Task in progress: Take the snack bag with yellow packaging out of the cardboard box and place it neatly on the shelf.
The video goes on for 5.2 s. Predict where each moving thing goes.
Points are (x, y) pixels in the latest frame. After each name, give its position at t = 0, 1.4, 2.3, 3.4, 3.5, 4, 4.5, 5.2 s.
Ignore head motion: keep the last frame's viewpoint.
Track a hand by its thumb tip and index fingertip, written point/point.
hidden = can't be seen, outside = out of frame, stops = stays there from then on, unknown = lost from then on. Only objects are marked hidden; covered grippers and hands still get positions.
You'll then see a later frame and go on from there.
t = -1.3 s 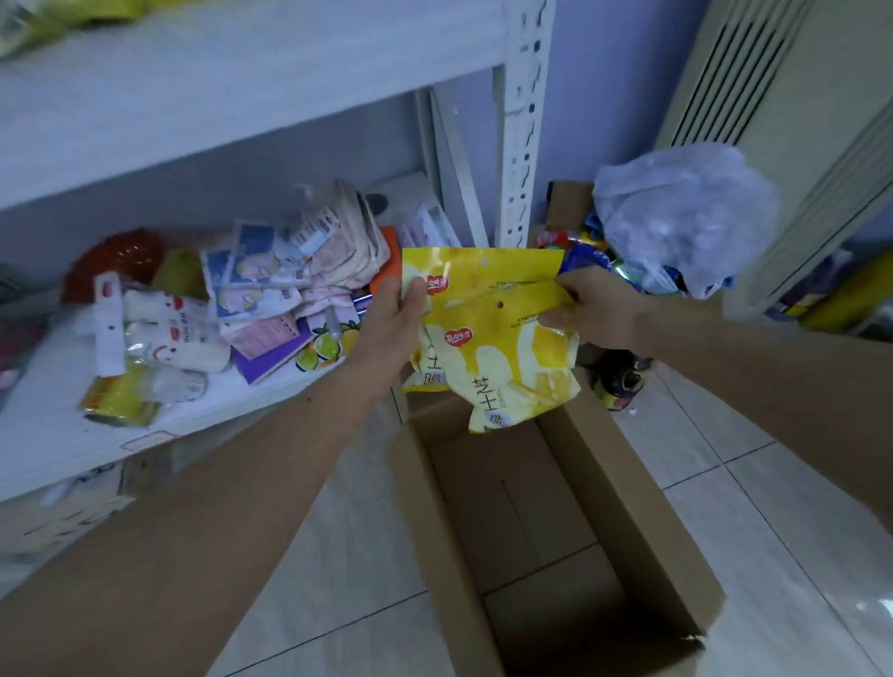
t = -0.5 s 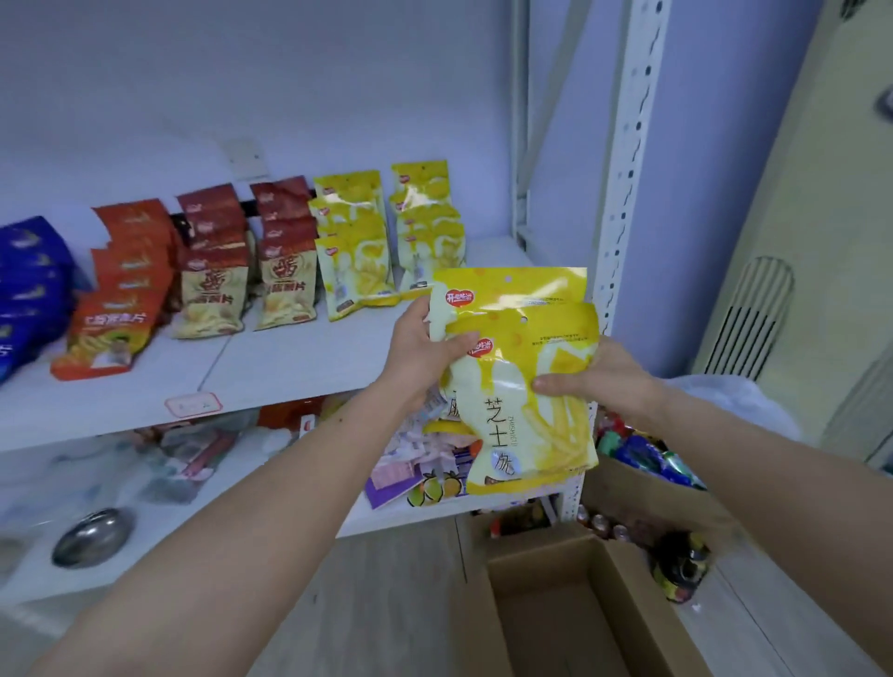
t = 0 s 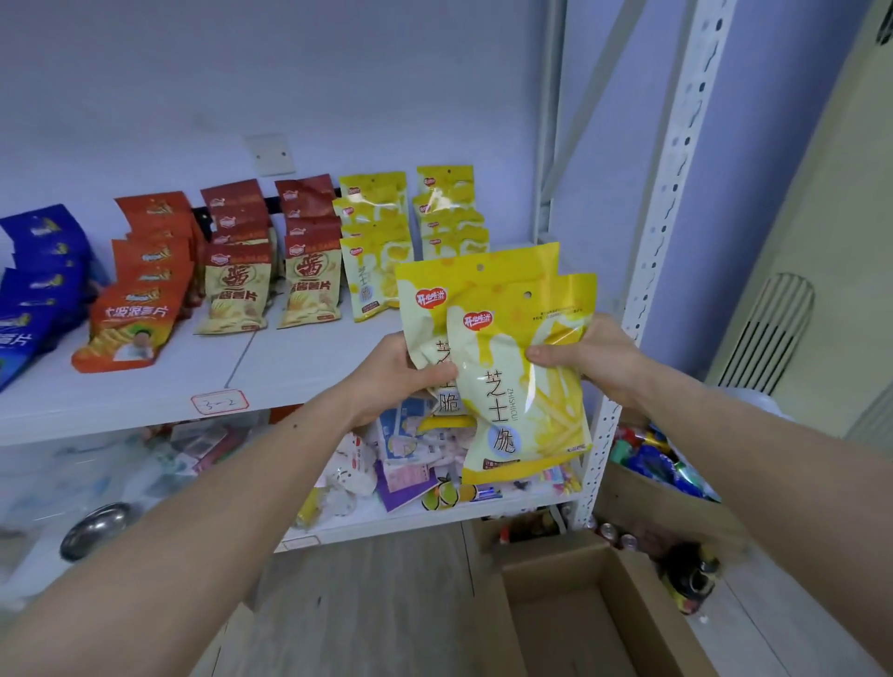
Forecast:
yellow cheese snack bag: (444, 328) (382, 295) (386, 294) (383, 301) stops
yellow cheese snack bag: (523, 377) (466, 281) (461, 285) (465, 296) stops
left hand: (453, 367)/(458, 350) (372, 284)/(334, 263) (392, 336)/(387, 276) (430, 236)/(412, 224) (433, 228)/(416, 223) (443, 212)/(419, 204) (446, 212)/(427, 201) (402, 219)/(387, 203)
right hand: (528, 357)/(525, 328) (443, 253)/(482, 248) (434, 320)/(445, 283) (465, 228)/(475, 211) (468, 219)/(479, 205) (470, 215)/(482, 206) (469, 215)/(481, 209) (432, 200)/(439, 186)

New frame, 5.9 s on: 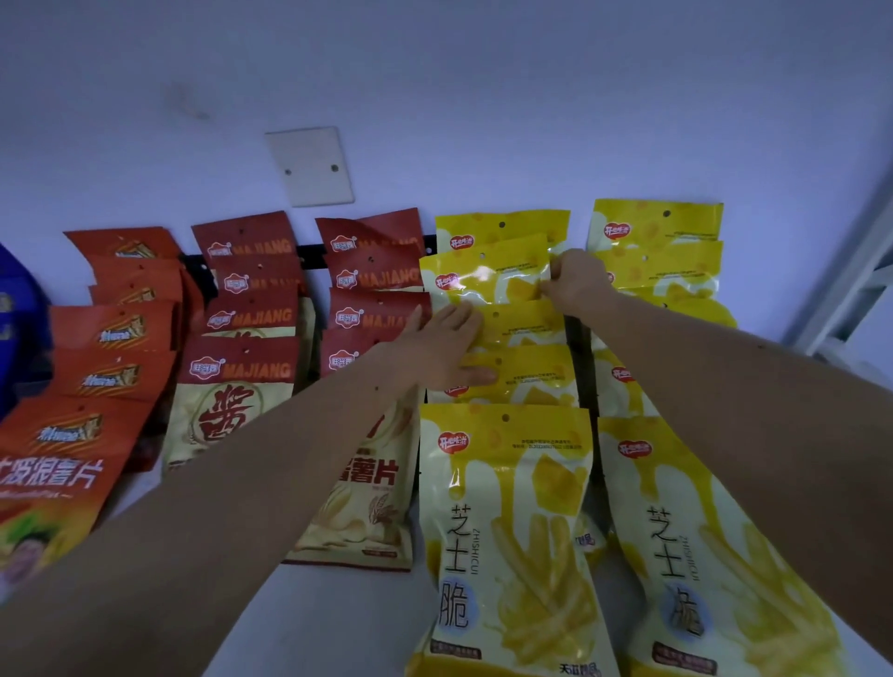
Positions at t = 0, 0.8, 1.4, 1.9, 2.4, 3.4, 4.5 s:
left hand: (492, 371)/(478, 307) (500, 388)/(488, 322) (512, 464)/(502, 351) (387, 445)/(374, 340) (369, 454)/(379, 340) (355, 455)/(360, 338) (241, 422)/(205, 314)
right hand: (537, 283)/(549, 280) (519, 340)/(542, 338) (522, 359)/(534, 343) (434, 312)/(453, 293) (406, 283)/(418, 290) (391, 296)/(415, 266) (274, 310)/(293, 317)

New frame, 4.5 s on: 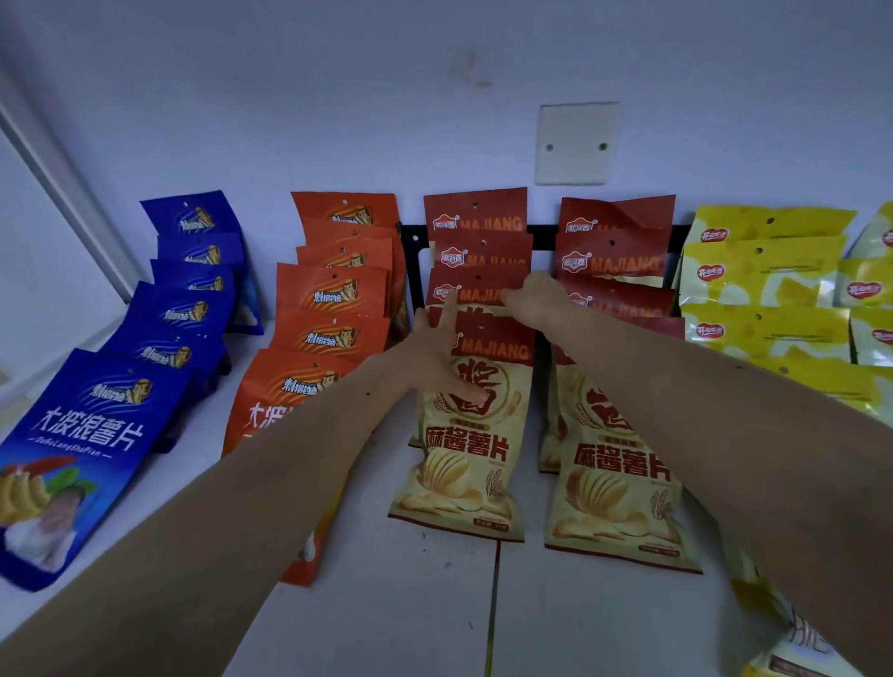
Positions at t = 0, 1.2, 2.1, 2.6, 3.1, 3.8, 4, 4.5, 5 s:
left hand: (487, 396)/(446, 284) (483, 422)/(434, 321) (445, 421)/(387, 325) (321, 378)/(285, 289) (306, 337)/(278, 264) (305, 341)/(283, 265) (298, 345)/(303, 299) (308, 346)/(313, 301) (271, 377)/(290, 313)
right hand: (506, 288)/(513, 297) (508, 326)/(515, 326) (465, 318)/(482, 272) (377, 316)/(379, 316) (371, 314)/(399, 293) (369, 323)/(399, 298) (365, 329)/(394, 304) (372, 335)/(398, 307) (326, 359)/(376, 319)

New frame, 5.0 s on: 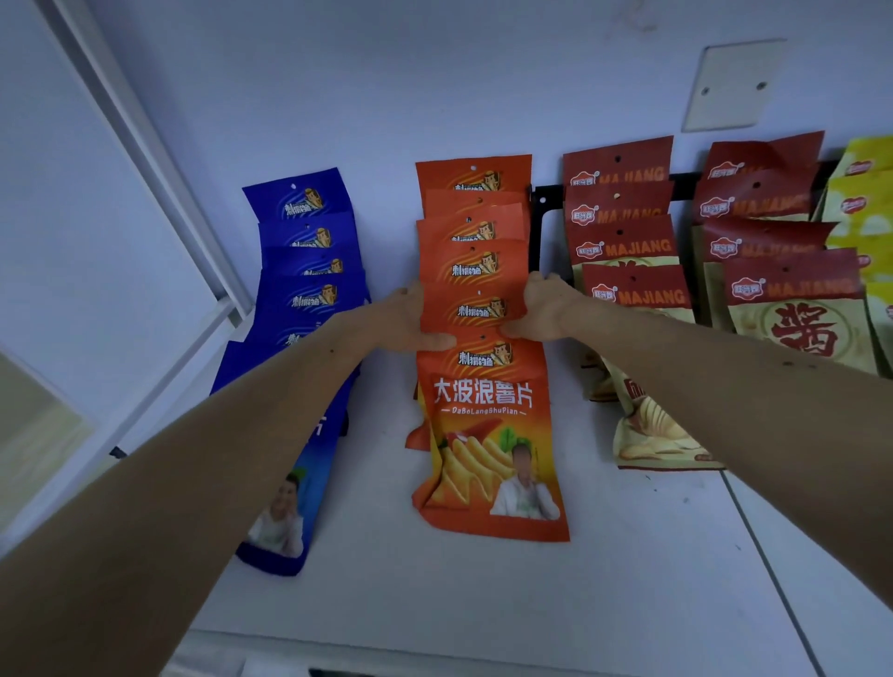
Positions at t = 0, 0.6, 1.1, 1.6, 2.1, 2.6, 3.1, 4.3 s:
left hand: (473, 346)/(442, 286) (465, 433)/(438, 337) (400, 418)/(360, 331) (269, 463)/(239, 350) (254, 469)/(249, 367) (253, 408)/(245, 324) (290, 325)/(276, 294) (304, 314)/(280, 260)
right hand: (499, 327)/(530, 284) (485, 404)/(515, 354) (435, 377)/(457, 341) (293, 416)/(329, 387) (277, 406)/(317, 385) (290, 355)/(330, 337) (324, 308)/(347, 302) (313, 297)/(347, 279)

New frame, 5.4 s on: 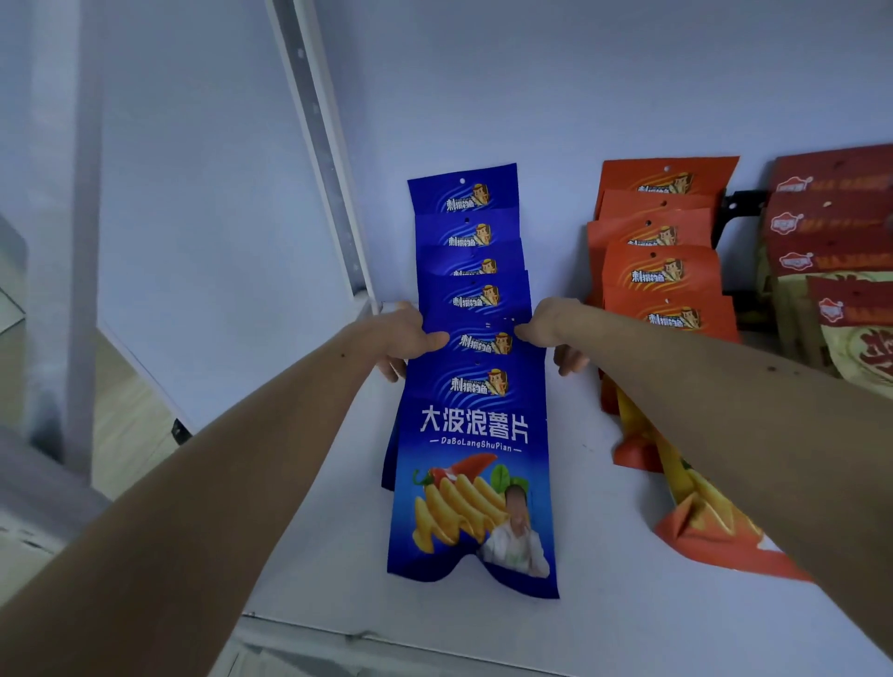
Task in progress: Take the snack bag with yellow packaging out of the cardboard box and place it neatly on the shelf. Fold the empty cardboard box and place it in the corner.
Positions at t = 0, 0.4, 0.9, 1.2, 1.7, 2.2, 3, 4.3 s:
left hand: (452, 340)/(425, 333) (455, 366)/(433, 353) (459, 363)/(432, 353) (456, 356)/(437, 333) (498, 344)/(474, 309) (600, 381)/(586, 314) outside outside
right hand: (517, 334)/(546, 340) (506, 331)/(526, 332) (509, 334)/(528, 328) (511, 336)/(526, 323) (580, 344)/(594, 327) (712, 386)/(721, 368) outside outside

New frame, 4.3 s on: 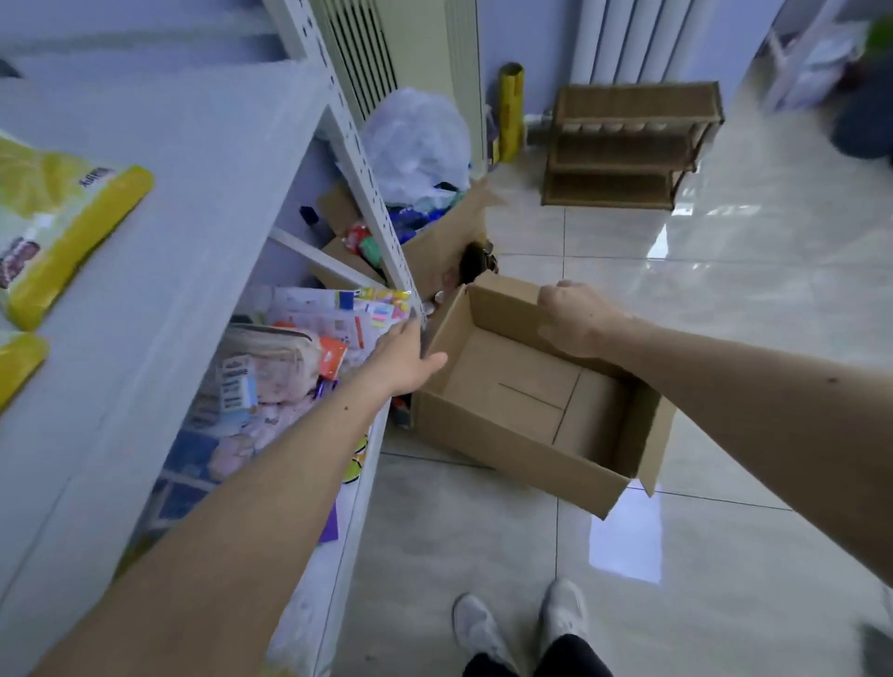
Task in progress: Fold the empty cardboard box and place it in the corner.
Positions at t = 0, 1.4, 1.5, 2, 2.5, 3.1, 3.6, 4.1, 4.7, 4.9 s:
empty brown cardboard box: (537, 394) (545, 384) (544, 384) (549, 380) (558, 381) (571, 385) (573, 387) (558, 392) (563, 373) (562, 370)
left hand: (445, 351)/(414, 310) (446, 399)/(416, 402) (435, 398)/(417, 407) (443, 396)/(438, 400) (454, 398)/(442, 395) (465, 402)/(446, 394) (495, 412)/(481, 384) (485, 397)/(470, 388) (495, 382)/(467, 387) (482, 363)/(469, 384)
right hand: (540, 326)/(543, 305) (637, 438)/(668, 419) (639, 447)/(673, 429) (656, 451)/(688, 455) (669, 455)/(707, 455) (686, 462)/(723, 457) (683, 453)/(719, 450) (656, 458)/(664, 460) (625, 437)/(656, 450) (640, 415)/(662, 447)

